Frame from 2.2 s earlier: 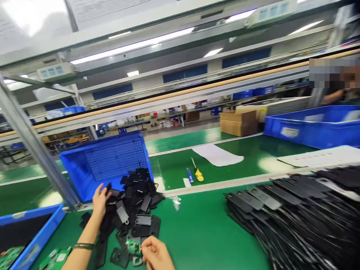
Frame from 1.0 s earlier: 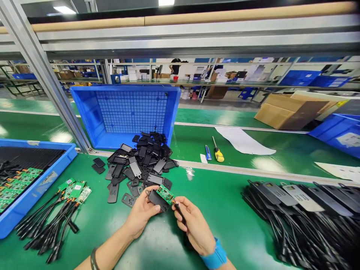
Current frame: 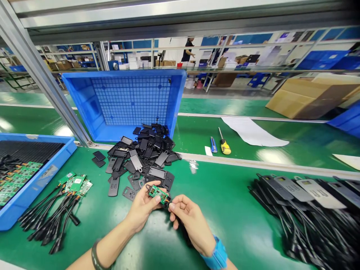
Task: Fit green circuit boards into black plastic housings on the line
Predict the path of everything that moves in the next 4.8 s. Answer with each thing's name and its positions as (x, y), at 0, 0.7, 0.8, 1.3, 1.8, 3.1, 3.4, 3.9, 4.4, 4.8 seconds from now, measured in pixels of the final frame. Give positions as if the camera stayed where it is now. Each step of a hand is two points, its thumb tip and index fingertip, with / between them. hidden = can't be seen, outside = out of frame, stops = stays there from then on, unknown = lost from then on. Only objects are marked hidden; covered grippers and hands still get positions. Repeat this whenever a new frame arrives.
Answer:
green circuit board with cable: (159, 194) (156, 198) (156, 198) (157, 197) (157, 198) (156, 199) (155, 198) (155, 198) (162, 207) (162, 207)
black plastic housing base: (157, 195) (155, 198) (156, 199) (157, 198) (157, 199) (156, 200) (155, 199) (155, 199) (160, 207) (160, 207)
left hand: (161, 196)/(159, 184) (157, 191)/(157, 188) (157, 191)/(157, 187) (159, 192)/(159, 186) (160, 192)/(160, 189) (158, 193)/(157, 188) (155, 192)/(154, 189) (158, 193)/(156, 189) (168, 211)/(170, 212) (167, 213)/(170, 213)
right hand: (170, 203)/(173, 206) (162, 213)/(167, 211) (162, 212)/(167, 214) (162, 211)/(169, 220) (164, 209)/(168, 220) (161, 210)/(165, 221) (161, 209)/(165, 218) (161, 209)/(167, 220) (170, 207)/(163, 205) (169, 208)/(163, 206)

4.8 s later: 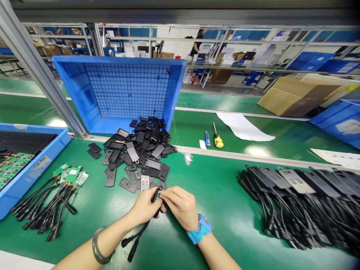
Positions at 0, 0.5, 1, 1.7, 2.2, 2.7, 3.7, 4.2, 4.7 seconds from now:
green circuit board with cable: (157, 195) (157, 195) (153, 189) (153, 176) (159, 178) hidden hidden hidden hidden
black plastic housing base: (156, 195) (155, 196) (153, 193) (155, 178) (161, 181) (160, 188) (200, 180) (212, 185) (212, 185)
black plastic housing cover: hidden hidden hidden (166, 173) (173, 176) (161, 187) (200, 179) (212, 184) (212, 184)
green circuit board with cable: hidden hidden hidden hidden hidden hidden hidden (106, 180) (173, 176)
left hand: (162, 200)/(165, 201) (160, 201)/(164, 201) (161, 189)/(160, 186) (162, 189)/(156, 174) (168, 197)/(162, 181) (170, 200)/(167, 189) (141, 197)/(148, 185) (97, 201)/(100, 194) (131, 156)/(139, 152)
right hand: (164, 195)/(159, 195) (163, 195)/(159, 196) (182, 165)/(180, 168) (162, 177)/(164, 166) (172, 174)/(171, 165) (164, 184)/(167, 176) (204, 184)/(201, 174) (158, 205)/(151, 194) (179, 186)/(170, 178)

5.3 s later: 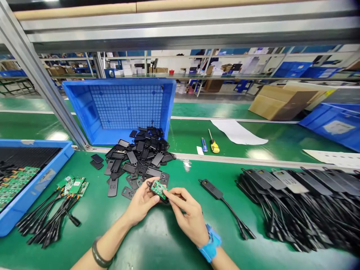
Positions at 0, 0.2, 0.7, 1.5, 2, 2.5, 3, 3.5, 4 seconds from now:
green circuit board with cable: (159, 189) (158, 190) (156, 194) (153, 194) (155, 193) (161, 199) (157, 197) (153, 189) (159, 192)
black plastic housing base: (157, 192) (155, 191) (155, 194) (153, 194) (155, 196) (160, 200) (158, 200) (152, 191) (158, 194)
black plastic housing cover: hidden hidden hidden hidden hidden (165, 180) (165, 180) (163, 181) (174, 184)
left hand: (160, 197)/(159, 179) (160, 197)/(159, 179) (159, 189)/(158, 186) (155, 188)/(153, 186) (161, 191)/(160, 191) (166, 202)/(166, 206) (165, 196)/(163, 195) (163, 196)/(158, 185) (168, 202)/(163, 190)
right hand: (173, 200)/(163, 191) (171, 201)/(164, 190) (166, 203)/(160, 195) (162, 203)/(164, 212) (164, 200)/(167, 205) (167, 198)/(163, 198) (175, 180)/(174, 183) (162, 186)/(162, 172) (183, 179)/(175, 176)

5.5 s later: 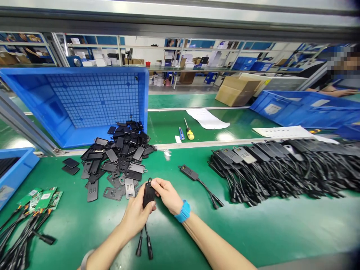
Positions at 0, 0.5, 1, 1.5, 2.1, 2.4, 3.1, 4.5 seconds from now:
black plastic housing base: (148, 196) (146, 186) (179, 177) (184, 178) stops
black plastic housing cover: (149, 194) (146, 185) (179, 176) (184, 177) stops
green circuit board with cable: hidden hidden hidden (40, 209) (145, 179) (143, 181) (139, 189) (135, 193)
black plastic housing base: hidden hidden hidden hidden (101, 165) (135, 189) (138, 191) (135, 194)
left hand: (154, 201)/(150, 183) (155, 200)/(142, 177) (134, 205)/(139, 191) (27, 226)/(34, 218) (107, 175)/(109, 174) (139, 195)/(134, 178) (141, 192)/(139, 179) (135, 187)/(135, 185)
right hand: (151, 181)/(152, 190) (147, 191)/(149, 171) (185, 180)/(180, 171) (149, 199)/(145, 196) (155, 187)/(149, 180) (157, 191)/(151, 186) (154, 194)/(146, 190) (144, 197)/(148, 204)

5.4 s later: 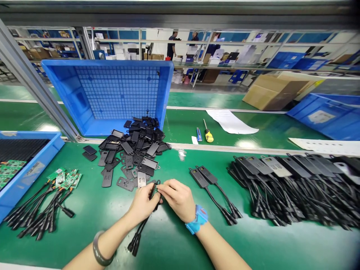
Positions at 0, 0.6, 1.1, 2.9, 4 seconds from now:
green circuit board with cable: (155, 190) (154, 191) (155, 191) (152, 175) hidden
black plastic housing base: (153, 191) (152, 192) (153, 192) (152, 177) (158, 190)
black plastic housing cover: hidden hidden hidden (173, 162) (158, 188)
left hand: (160, 193)/(160, 196) (158, 194)/(159, 198) (158, 197)/(159, 200) (161, 191)/(157, 177) (166, 196)/(164, 186)
right hand: (162, 189)/(157, 188) (160, 190)/(156, 189) (159, 190)/(158, 192) (175, 154)/(171, 153) (163, 176)/(161, 184)

